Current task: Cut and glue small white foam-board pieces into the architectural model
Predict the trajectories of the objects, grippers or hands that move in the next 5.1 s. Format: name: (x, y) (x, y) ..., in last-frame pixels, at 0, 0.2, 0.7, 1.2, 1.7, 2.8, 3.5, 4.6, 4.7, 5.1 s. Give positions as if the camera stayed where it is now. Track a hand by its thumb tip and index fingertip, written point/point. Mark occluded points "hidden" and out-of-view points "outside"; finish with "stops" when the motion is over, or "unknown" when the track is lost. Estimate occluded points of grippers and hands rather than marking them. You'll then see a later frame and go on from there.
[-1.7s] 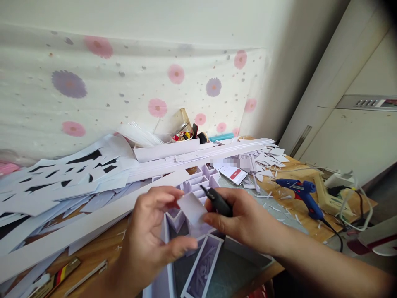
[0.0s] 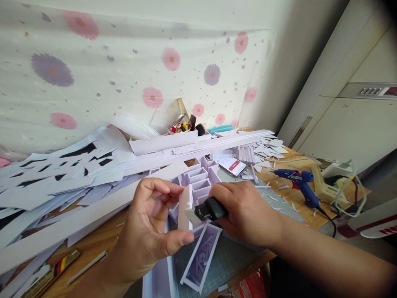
small white foam-board rectangle: (185, 209) (186, 212) (186, 215) (187, 219) (190, 205) (189, 213) (187, 214) (195, 212) (193, 211) (190, 206)
black utility knife: (214, 209) (215, 198) (215, 200) (215, 198) (223, 187) (218, 211) (216, 195) (218, 209) (217, 208) (223, 214)
left hand: (192, 232)/(168, 193) (193, 234)/(168, 195) (191, 236)/(165, 200) (191, 245)/(163, 206) (193, 221)/(178, 199) (193, 236)/(172, 202) (191, 234)/(166, 206) (200, 235)/(173, 188) (197, 231)/(172, 190) (195, 225)/(177, 190)
right hand: (220, 208)/(213, 205) (222, 204)/(216, 202) (224, 202)/(216, 200) (224, 199)/(217, 198) (212, 200)/(212, 201) (226, 214)/(219, 212) (223, 197)/(218, 196) (195, 226)/(198, 229) (194, 226)/(200, 227) (232, 213)/(228, 216)

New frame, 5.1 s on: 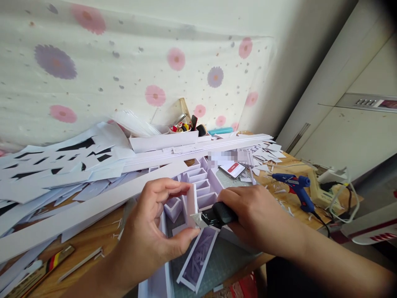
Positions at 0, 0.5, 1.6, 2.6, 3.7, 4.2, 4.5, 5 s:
small white foam-board rectangle: (191, 204) (196, 219) (191, 203) (191, 205) (191, 216) (194, 211) stops
black utility knife: (222, 214) (222, 201) (224, 190) (222, 197) (219, 201) (223, 186) (221, 211) (223, 201)
left hand: (194, 224)/(179, 188) (196, 228)/(184, 193) (189, 214)/(179, 188) (185, 218)/(177, 197) (189, 237)/(168, 210) (192, 232)/(168, 210) (195, 222)/(189, 205) (180, 195)/(192, 191)
right hand: (231, 214)/(227, 216) (232, 203)/(226, 205) (218, 196)/(222, 200) (217, 205)/(217, 205) (227, 208)/(221, 206) (223, 193)/(226, 196) (209, 225)/(215, 224) (215, 211)/(214, 210)

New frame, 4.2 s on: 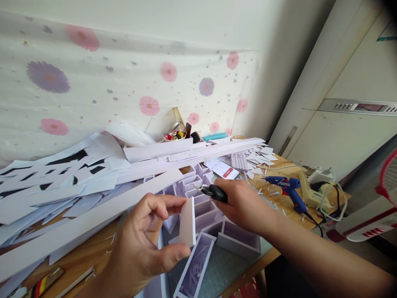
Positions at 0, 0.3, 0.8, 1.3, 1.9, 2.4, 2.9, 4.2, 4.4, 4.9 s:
small white foam-board rectangle: (187, 222) (188, 219) (189, 220) (186, 217) (187, 228) (189, 232) (187, 213) (195, 237) (194, 231) (198, 247)
black utility knife: (217, 194) (215, 220) (217, 209) (217, 213) (216, 213) (219, 190) (260, 196) (223, 214) (221, 213) (219, 198)
left hand: (186, 243)/(162, 223) (190, 232)/(183, 215) (174, 206)/(187, 201) (184, 234)/(169, 203) (186, 252)/(167, 210) (188, 252)/(169, 210) (184, 224)/(181, 201) (194, 260)/(175, 220) (192, 253)/(174, 218) (193, 264)/(174, 226)
right hand: (217, 201)/(220, 204) (204, 235)/(209, 233) (209, 219)/(208, 219) (220, 219)/(211, 216) (226, 218)/(213, 215) (224, 194)/(223, 195) (256, 202)/(258, 204) (227, 219)/(223, 219) (229, 219)/(223, 217) (224, 203)/(223, 204)

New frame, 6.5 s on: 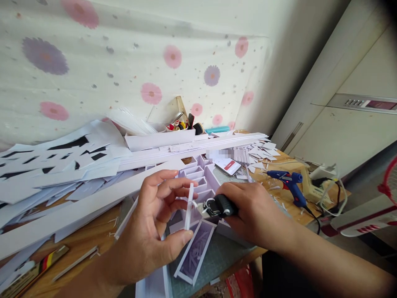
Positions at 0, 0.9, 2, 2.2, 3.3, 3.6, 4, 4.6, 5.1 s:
small white foam-board rectangle: (189, 206) (191, 206) (195, 216) (194, 215) (191, 202) (194, 208) (201, 224) (168, 199) (171, 200)
black utility knife: (224, 206) (220, 215) (222, 195) (220, 205) (260, 198) (277, 200) stops
left hand: (190, 224)/(176, 178) (194, 227)/(175, 185) (196, 237)/(176, 189) (196, 235)/(173, 189) (191, 215)/(183, 186) (198, 223)/(189, 187) (200, 234)/(204, 201) (163, 187)/(159, 180) (165, 187)/(159, 182)
right hand: (229, 208)/(221, 208) (227, 214)/(222, 214) (229, 200)/(224, 199) (227, 206)/(223, 206) (264, 203)/(261, 203) (254, 193)/(246, 188) (204, 211)/(204, 203) (215, 187)/(209, 197) (207, 205)/(204, 208)

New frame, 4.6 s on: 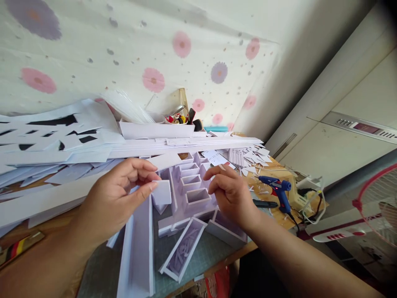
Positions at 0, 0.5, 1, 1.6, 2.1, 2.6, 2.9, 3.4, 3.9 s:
small white foam-board rectangle: (161, 195) (163, 195) (167, 197) (169, 197) (169, 199) (166, 200) (158, 200) (161, 206) (160, 210)
left hand: (157, 181)/(154, 173) (159, 181)/(153, 175) (161, 185)/(159, 183) (162, 186)/(160, 184) (163, 187)/(160, 184) (165, 199)/(171, 191) (162, 200)/(171, 193) (162, 202)/(169, 203) (158, 202)/(169, 207)
right hand: (211, 186)/(203, 195) (203, 204)/(198, 206) (207, 194)/(199, 195) (219, 192)/(204, 179) (211, 198)/(205, 193) (178, 209)/(163, 215) (171, 217)/(163, 225) (168, 232)/(167, 241) (167, 228)/(160, 238)

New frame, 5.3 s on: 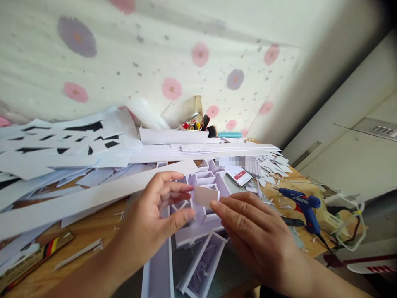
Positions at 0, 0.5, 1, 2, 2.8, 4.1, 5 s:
small white foam-board rectangle: (206, 197) (201, 209) (198, 213) (197, 206) (196, 202) (200, 209) (202, 213)
black utility knife: (292, 221) (292, 221) (292, 221) (272, 214) (220, 229) (221, 233) (222, 235)
left hand: (193, 202)/(181, 180) (202, 222)/(186, 185) (195, 225)/(187, 190) (201, 222)/(189, 190) (200, 221)/(183, 188) (205, 231)/(183, 193) (204, 234)/(181, 202)
right hand: (227, 224)/(211, 208) (216, 253)/(193, 236) (239, 230)/(217, 208) (267, 223)/(257, 215) (214, 244)/(213, 233) stops

